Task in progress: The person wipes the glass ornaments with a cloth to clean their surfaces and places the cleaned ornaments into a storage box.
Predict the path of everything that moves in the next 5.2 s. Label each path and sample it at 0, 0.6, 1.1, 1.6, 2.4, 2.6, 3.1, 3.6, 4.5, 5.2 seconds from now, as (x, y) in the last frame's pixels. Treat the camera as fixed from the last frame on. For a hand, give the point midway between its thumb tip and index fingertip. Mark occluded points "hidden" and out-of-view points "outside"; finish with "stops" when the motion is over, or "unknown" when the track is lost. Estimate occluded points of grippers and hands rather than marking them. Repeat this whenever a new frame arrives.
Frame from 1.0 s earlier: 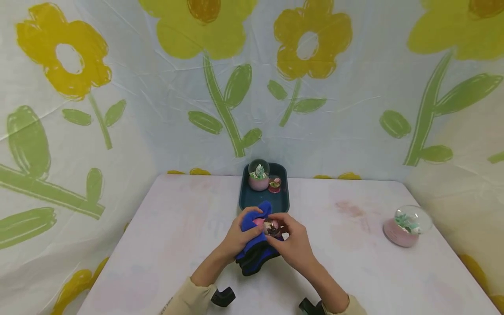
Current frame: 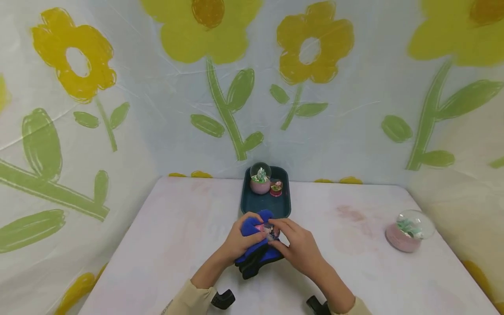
left hand: (273, 228) (273, 230) (272, 230) (273, 232) (272, 233) (273, 232) (273, 232) (274, 232) (274, 231) (263, 224)

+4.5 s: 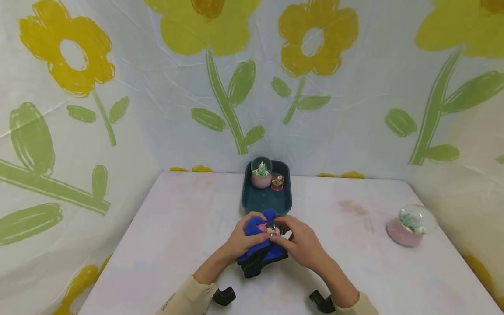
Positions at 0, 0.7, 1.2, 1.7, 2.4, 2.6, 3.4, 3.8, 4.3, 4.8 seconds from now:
blue cloth with black trim: (259, 247) (251, 238) (247, 240) (246, 241) (245, 237) (242, 234) (227, 226) (215, 222) (218, 225) (221, 228)
small snow globe with bright pink base: (271, 230) (274, 224) (277, 202) (263, 181) (258, 182) (258, 184) (254, 189) stops
left hand: (275, 227) (264, 220) (258, 222) (259, 222) (255, 218) (251, 215) (236, 206) (225, 203) (229, 205) (233, 207)
right hand: (280, 231) (286, 223) (286, 198) (274, 175) (267, 179) (266, 179) (262, 185) stops

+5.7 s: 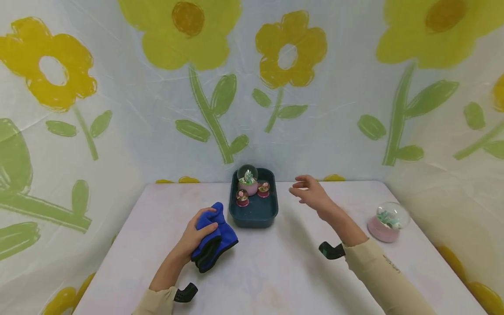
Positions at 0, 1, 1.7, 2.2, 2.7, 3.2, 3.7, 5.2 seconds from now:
blue cloth with black trim: (214, 237) (216, 242) (217, 241) (220, 244) (223, 246) (227, 246) (232, 235) (221, 233)
large snow globe with pale pink base: (388, 222) (388, 222) (388, 222) (390, 224) (366, 218) (340, 210) (289, 214) (243, 229)
left hand: (223, 217) (227, 220) (229, 221) (232, 223) (236, 224) (238, 223) (240, 213) (238, 221)
right hand: (301, 184) (442, 203) (409, 223) (400, 227) unknown

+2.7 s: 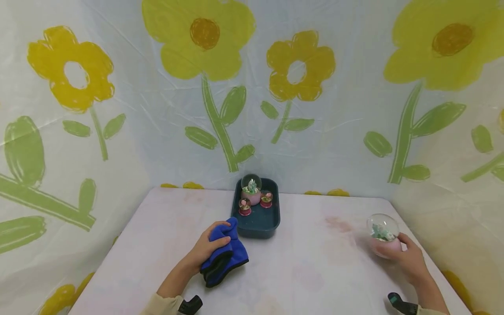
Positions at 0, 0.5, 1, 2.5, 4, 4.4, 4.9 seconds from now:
blue cloth with black trim: (224, 252) (228, 252) (233, 242) (223, 238) (231, 247) (232, 243) (234, 239)
large snow globe with pale pink base: (369, 233) (342, 223) (291, 224) (245, 236) (250, 242) (252, 237) (255, 235)
left hand: (237, 231) (240, 231) (243, 220) (240, 228) (246, 222) (250, 229) (249, 228)

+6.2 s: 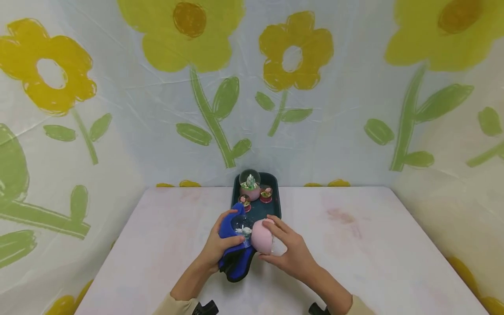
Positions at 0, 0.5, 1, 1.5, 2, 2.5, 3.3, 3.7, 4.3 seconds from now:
blue cloth with black trim: (235, 244) (233, 242) (234, 238) (234, 252) (239, 243) (237, 239) (235, 241) (239, 247) (241, 252)
large snow globe with pale pink base: (254, 234) (253, 233) (255, 236) (254, 242) (264, 243) (255, 234) (255, 231) (260, 236) (264, 244)
left hand: (248, 223) (249, 225) (251, 230) (251, 233) (257, 238) (256, 228) (248, 222) (259, 231) (256, 231)

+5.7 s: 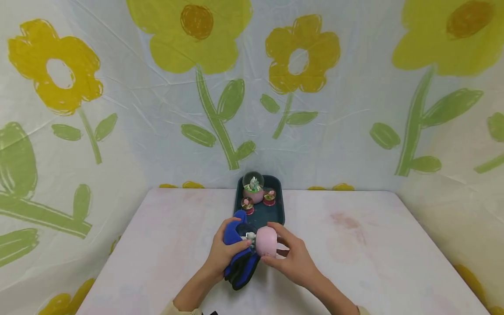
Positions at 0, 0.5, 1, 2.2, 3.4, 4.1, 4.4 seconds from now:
blue cloth with black trim: (239, 250) (236, 250) (235, 243) (238, 244) (240, 243) (239, 247) (235, 241)
right hand: (271, 241) (273, 233) (274, 233) (268, 238) (270, 237) (274, 230) (267, 236)

